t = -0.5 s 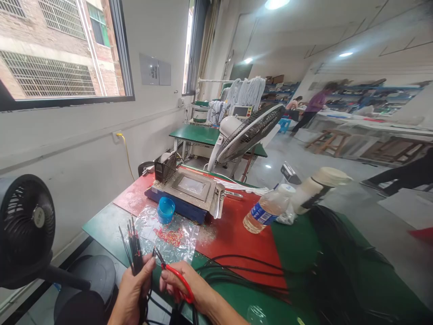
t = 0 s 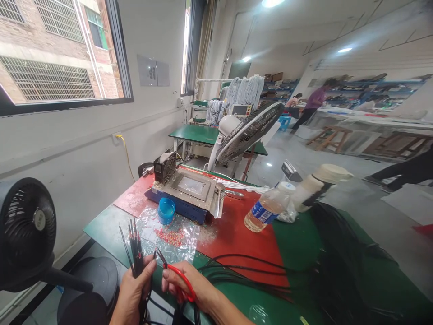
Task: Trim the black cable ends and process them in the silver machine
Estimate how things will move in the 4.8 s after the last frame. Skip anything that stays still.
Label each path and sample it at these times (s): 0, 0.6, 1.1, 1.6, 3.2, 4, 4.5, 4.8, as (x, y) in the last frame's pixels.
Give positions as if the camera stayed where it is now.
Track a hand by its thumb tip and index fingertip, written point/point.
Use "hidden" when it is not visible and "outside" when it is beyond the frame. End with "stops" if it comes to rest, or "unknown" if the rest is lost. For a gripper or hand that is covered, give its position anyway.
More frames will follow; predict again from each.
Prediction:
red-handled scissors: (175, 274) (178, 275) (196, 247) (182, 266) hidden (176, 261) (176, 274) (177, 280)
single black cable: hidden hidden hidden hidden hidden (156, 270) (147, 261) (154, 261)
right hand: (163, 270)/(164, 292) (165, 273)/(169, 295) (187, 237)/(182, 254) (166, 264)/(168, 269) unknown

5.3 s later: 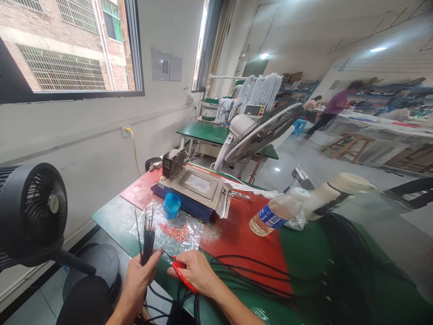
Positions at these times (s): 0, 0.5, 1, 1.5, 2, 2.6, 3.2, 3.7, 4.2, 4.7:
red-handled scissors: (179, 271) (183, 258) (183, 259) (187, 257) (187, 256) (185, 261) (185, 260) (187, 257) stops
bundle of black cables: (147, 248) (149, 247) (154, 253) (156, 254) (154, 254) (157, 258) (155, 257) stops
single black cable: (160, 254) (165, 253) (168, 259) (171, 260) (170, 259) (171, 263) (170, 263) (171, 262) (170, 260) (170, 258)
left hand: (163, 248)/(160, 257) (164, 251)/(165, 257) (170, 259)/(169, 264) (170, 259)/(170, 269) (168, 258)/(168, 266) (171, 263)/(174, 270) (169, 261)/(172, 267) (169, 261)/(171, 275) (168, 261)/(169, 272) (168, 260)/(168, 266)
right hand: (168, 272)/(188, 273) (169, 257)/(180, 270) (171, 252)/(174, 270) (175, 247)/(174, 265) (175, 249)/(173, 265) (173, 250)/(174, 267) (175, 252)/(173, 270) (176, 249)/(172, 264) (178, 248)/(173, 257) (177, 248)/(174, 258)

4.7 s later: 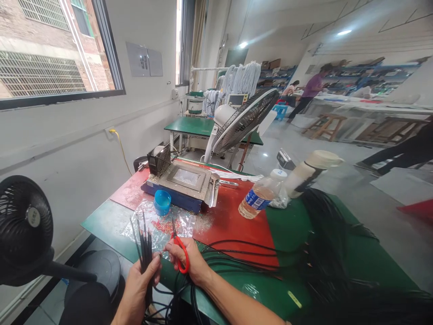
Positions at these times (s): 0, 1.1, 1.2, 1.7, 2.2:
red-handled scissors: (180, 248) (176, 249) (177, 249) (170, 266) (152, 278)
bundle of black cables: (145, 255) (149, 256) (148, 256) (141, 254) (136, 256)
single black cable: (162, 254) (163, 259) (163, 259) (157, 261) (150, 260)
left hand: (160, 256)/(161, 262) (162, 259)/(163, 273) (161, 258)/(162, 270) (158, 255)/(157, 258) (155, 255)/(154, 265)
right hand: (167, 244)/(166, 253) (169, 245)/(159, 257) (170, 243)/(160, 256) (162, 264)/(161, 262) (153, 281)/(156, 281)

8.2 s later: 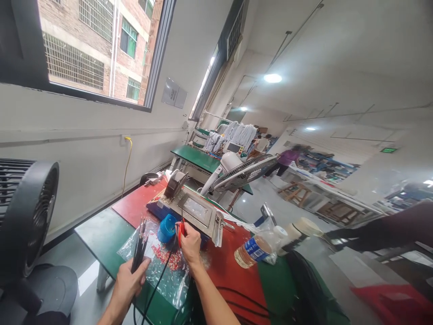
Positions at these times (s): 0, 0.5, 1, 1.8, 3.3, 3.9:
red-handled scissors: (181, 231) (174, 276) (169, 292) (178, 301) (180, 302) (176, 302)
bundle of black cables: (139, 253) (141, 261) (140, 267) (136, 275) (139, 278) (138, 280)
single black cable: (160, 277) (161, 286) (156, 289) (150, 294) stops
left hand: (151, 256)/(149, 263) (156, 269)/(157, 286) (159, 271)/(152, 288) (157, 277)/(154, 287) (157, 280)/(159, 296) (159, 283)/(154, 293)
right hand: (178, 225)/(176, 225) (173, 279)/(167, 270) (162, 301)/(162, 293) (174, 286)/(161, 318) (176, 287)/(167, 318) (170, 286)/(163, 321)

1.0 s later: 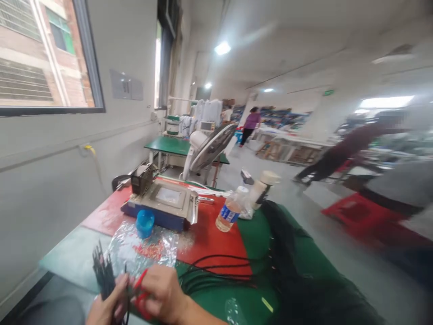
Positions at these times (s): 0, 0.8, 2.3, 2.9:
red-handled scissors: (141, 291) (149, 296) stops
bundle of black cables: (106, 280) (103, 290) (106, 291) (106, 294)
single black cable: (127, 293) (123, 301) stops
left hand: (127, 276)/(126, 293) (127, 282)/(129, 292) (126, 285)/(133, 299) (129, 287)/(130, 298)
right hand: (132, 303)/(136, 294) (139, 284)/(134, 319) (142, 284)/(142, 316) (139, 285)/(139, 321)

